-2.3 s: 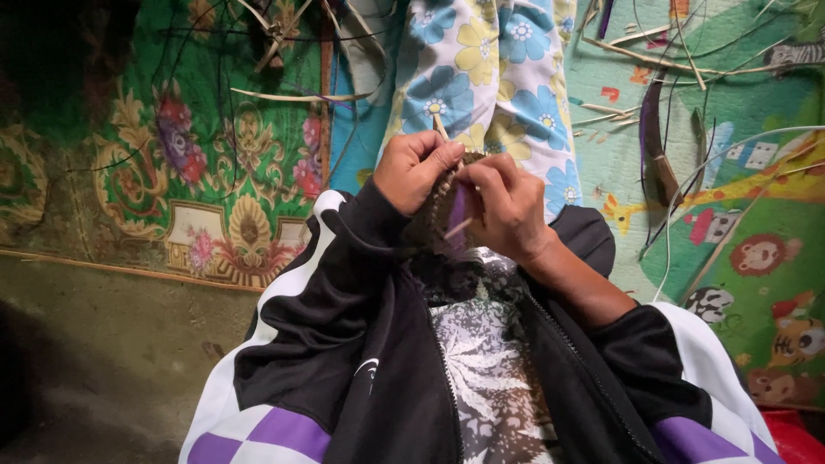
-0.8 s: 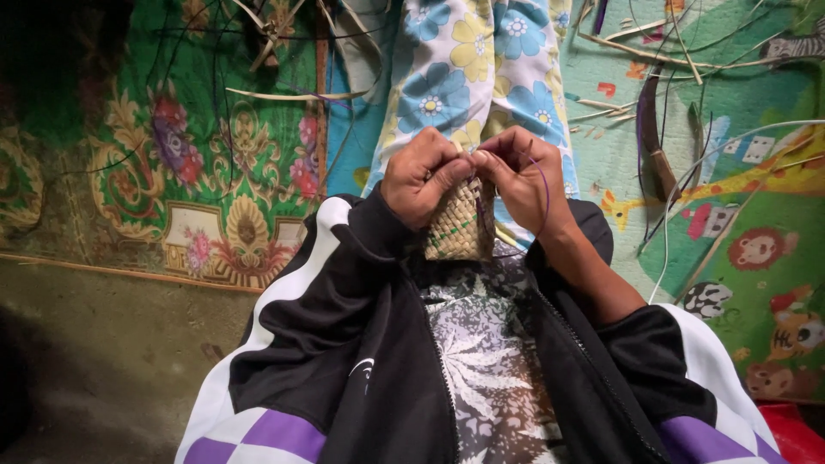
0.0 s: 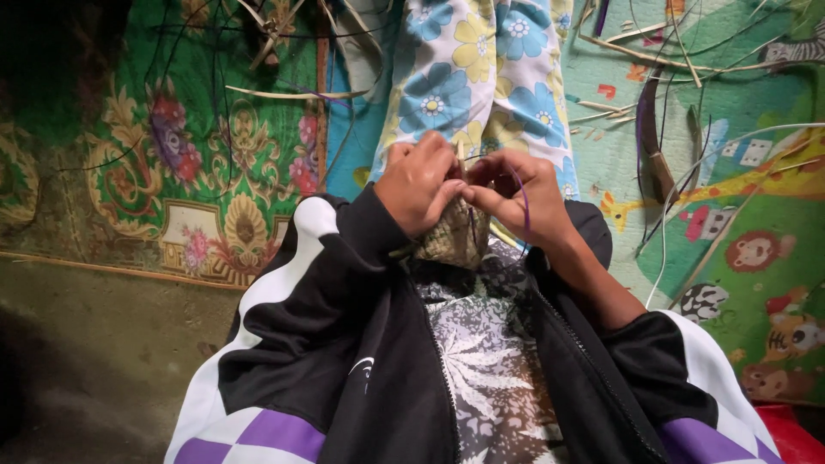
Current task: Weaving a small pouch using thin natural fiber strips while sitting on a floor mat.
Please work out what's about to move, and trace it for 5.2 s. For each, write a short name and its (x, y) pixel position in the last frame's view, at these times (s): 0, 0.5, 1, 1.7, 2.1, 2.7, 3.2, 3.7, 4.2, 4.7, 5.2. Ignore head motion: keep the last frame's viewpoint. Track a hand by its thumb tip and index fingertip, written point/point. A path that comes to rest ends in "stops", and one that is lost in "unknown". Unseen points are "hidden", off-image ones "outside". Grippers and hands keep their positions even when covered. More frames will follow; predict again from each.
small woven straw pouch: (455, 229) (449, 209) (459, 217) (470, 217) (473, 215) (467, 221) (469, 227) (468, 227) (470, 231) (469, 229) (459, 218)
thin purple fiber strip: (521, 191) (427, 149) (456, 171) hidden hidden (471, 199) (480, 202) (494, 193) (486, 202) (481, 205) (486, 231)
left hand: (470, 183)/(452, 175) (417, 168)/(400, 186) (450, 176)/(448, 143) (473, 161)/(469, 168) (475, 188)/(456, 188) (471, 169)/(475, 166) (474, 179)/(473, 178) (475, 177)/(467, 180) (476, 195)/(479, 184) (467, 193)/(441, 185) (526, 344)/(526, 327)
right hand: (463, 194)/(473, 180) (469, 173)/(472, 170) (478, 174)/(477, 172) (493, 181)/(493, 175) (487, 179)/(495, 168) (498, 177)/(496, 179) (493, 167)/(493, 171) (492, 173)/(496, 174) (488, 169)/(486, 168) (479, 191)/(481, 180) (476, 191)/(475, 185)

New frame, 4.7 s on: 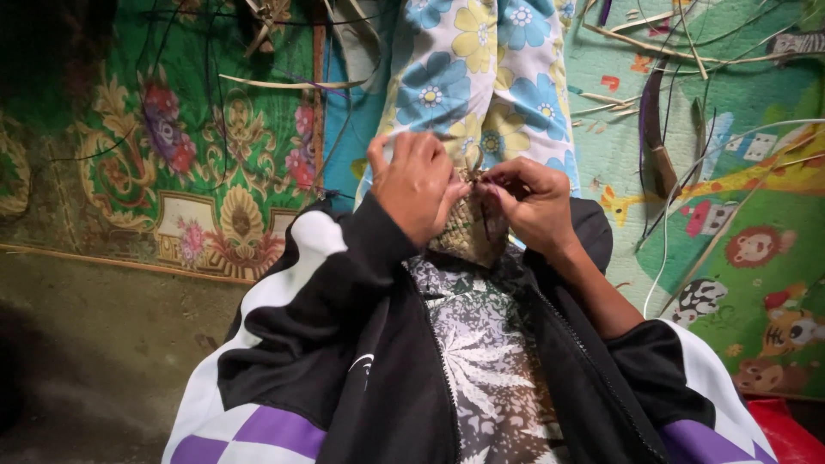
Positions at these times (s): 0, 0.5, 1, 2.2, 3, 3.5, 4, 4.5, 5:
small woven straw pouch: (470, 224) (461, 213) (465, 188) (467, 228) (472, 221) (478, 214) (484, 187) (479, 192) (477, 192)
thin purple fiber strip: (483, 200) (489, 226) (515, 259) (486, 207) (533, 136) (628, 164) (528, 95) (497, 203) (476, 161)
left hand: (470, 188)/(443, 179) (530, 341)/(529, 324) (511, 262)/(510, 262) (477, 186)/(485, 176) (489, 187)/(462, 175) (476, 175)/(462, 171) (483, 161)/(462, 159) (486, 163)/(464, 159) (472, 171)/(447, 171)
right hand: (482, 185)/(484, 175) (479, 185)/(477, 180) (487, 182)/(489, 177) (490, 167)/(491, 164) (604, 93)/(608, 97) (596, 120)/(726, 89) (537, 147)/(623, 84) (495, 171)/(498, 159) (491, 161)/(487, 156)

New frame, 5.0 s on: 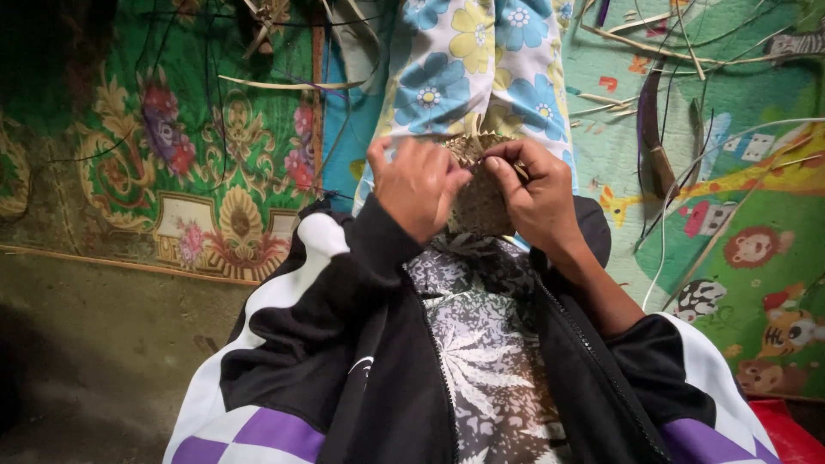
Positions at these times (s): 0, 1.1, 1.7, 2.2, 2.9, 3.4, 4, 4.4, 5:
small woven straw pouch: (478, 193) (473, 205) (476, 216) (478, 208) (467, 216) (472, 214) (475, 213) (482, 219) (469, 216)
thin purple fiber strip: (477, 162) (518, 196) (500, 169) (604, 121) (557, 128) (523, 133) (510, 138) hidden hidden
left hand: (473, 172)/(448, 173) (480, 157)/(468, 167) (493, 182)/(475, 182) (478, 178)/(472, 178) (488, 179)/(476, 170) (482, 170)/(465, 171) (479, 168)/(475, 166) (493, 193)/(479, 192) (492, 175)/(479, 182)
right hand: (492, 162)/(488, 157) (497, 158)/(495, 158) (504, 142)/(502, 141) (576, 106)/(573, 109) (480, 181)/(484, 167) (486, 176)/(487, 172) (497, 169)/(492, 166) (491, 172)/(488, 170) (488, 174)/(486, 173)

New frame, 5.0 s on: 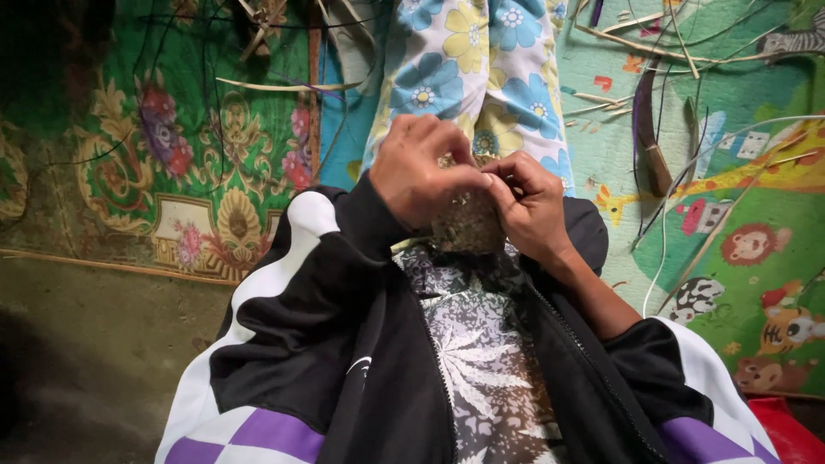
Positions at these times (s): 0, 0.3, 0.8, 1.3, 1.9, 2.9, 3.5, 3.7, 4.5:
small woven straw pouch: (467, 217) (467, 218) (460, 219) (460, 219) (464, 215) (471, 192) (471, 204) (471, 206) (465, 217)
thin purple fiber strip: hidden hidden (470, 170) (459, 169) (496, 167) hidden (353, 240) (357, 243) (430, 198)
left hand: (489, 175)/(476, 182) (493, 177)/(481, 176) (478, 165)/(472, 155) (468, 159)/(465, 156) (482, 145)/(466, 138) (458, 310)/(441, 290) (492, 166)/(483, 162) (484, 162)/(481, 168) (476, 162)/(473, 157)
right hand: (485, 175)/(483, 173) (485, 178)/(484, 178) (469, 194)/(474, 184) (469, 189)/(473, 172) (480, 193)/(478, 184) (496, 170)/(497, 163) (501, 165)/(496, 164) (498, 167)/(493, 167) (478, 187)/(477, 182)

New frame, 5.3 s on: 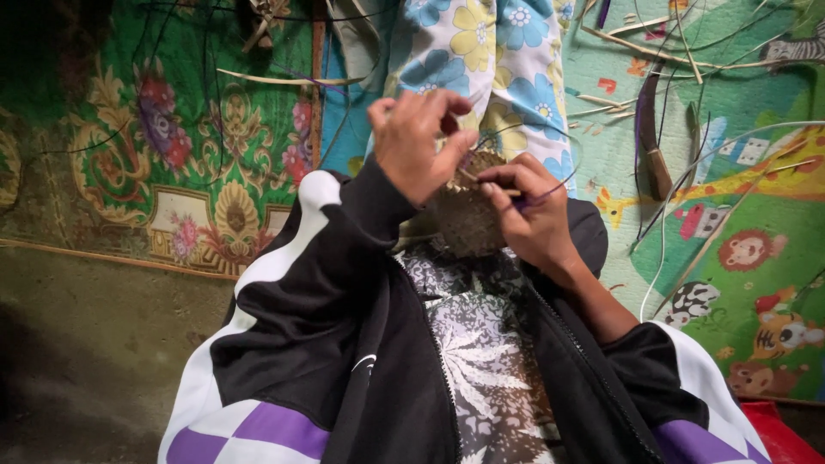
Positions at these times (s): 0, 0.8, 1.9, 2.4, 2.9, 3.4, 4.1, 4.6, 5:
thin purple fiber strip: (554, 168) (475, 192) (509, 194) (504, 172) (500, 171) (547, 146) (487, 205) (481, 188) (472, 174)
left hand: (480, 130)/(467, 112) (489, 173)/(482, 159) (487, 169)/(483, 165) (472, 163)/(466, 164) (476, 156)/(468, 157) (490, 176)/(473, 173) (494, 169)/(491, 178) (473, 172)/(474, 169) (456, 154)/(458, 153)
right hand: (485, 185)/(479, 178) (494, 178)/(491, 176) (483, 188)/(484, 187) (474, 196)/(478, 189) (477, 187)/(473, 180) (499, 175)/(494, 177) (491, 177)/(487, 180) (490, 191)/(498, 176) (483, 198)/(492, 184)

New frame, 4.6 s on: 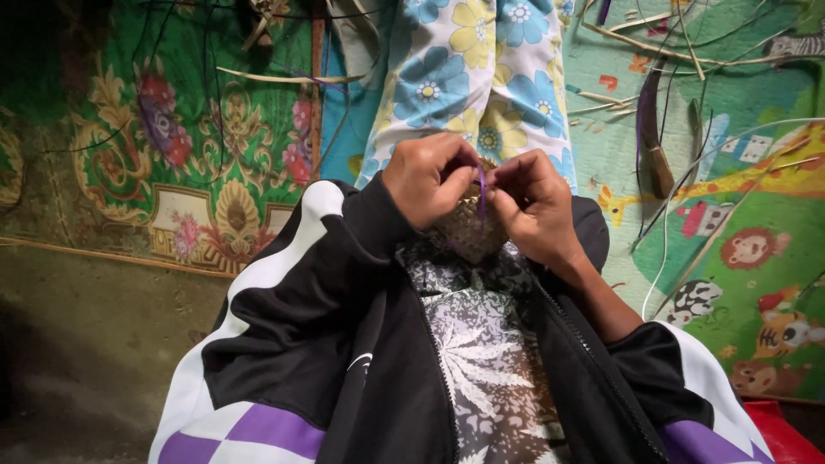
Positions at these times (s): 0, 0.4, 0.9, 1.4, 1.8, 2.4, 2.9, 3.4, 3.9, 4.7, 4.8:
small woven straw pouch: (472, 222) (467, 222) (463, 213) (465, 210) (476, 202) (484, 203) (492, 187) (504, 170) (519, 120) (505, 135) (503, 135)
thin purple fiber strip: (482, 188) (473, 174) (467, 157) (489, 165) (496, 156) (499, 131) (501, 108) (554, 107) (525, 99) (531, 132) (532, 136)
left hand: (474, 172)/(475, 169) (457, 154)/(459, 154) (449, 144)/(452, 143) (472, 135)/(471, 133) (474, 151)/(454, 149) (495, 168)/(500, 163) (501, 160)/(500, 159) (492, 132)/(483, 142) (525, 120)/(503, 124) (500, 131)/(491, 130) (510, 144)/(497, 142)
right hand: (492, 191)/(500, 176) (485, 198)/(493, 184) (476, 195)/(474, 183) (478, 188)/(477, 179) (505, 169)/(500, 164) (505, 173)/(504, 156) (515, 166)/(534, 145) (591, 110)/(589, 114) (557, 110)/(538, 90) (516, 124)/(518, 118) (514, 121)/(515, 110)

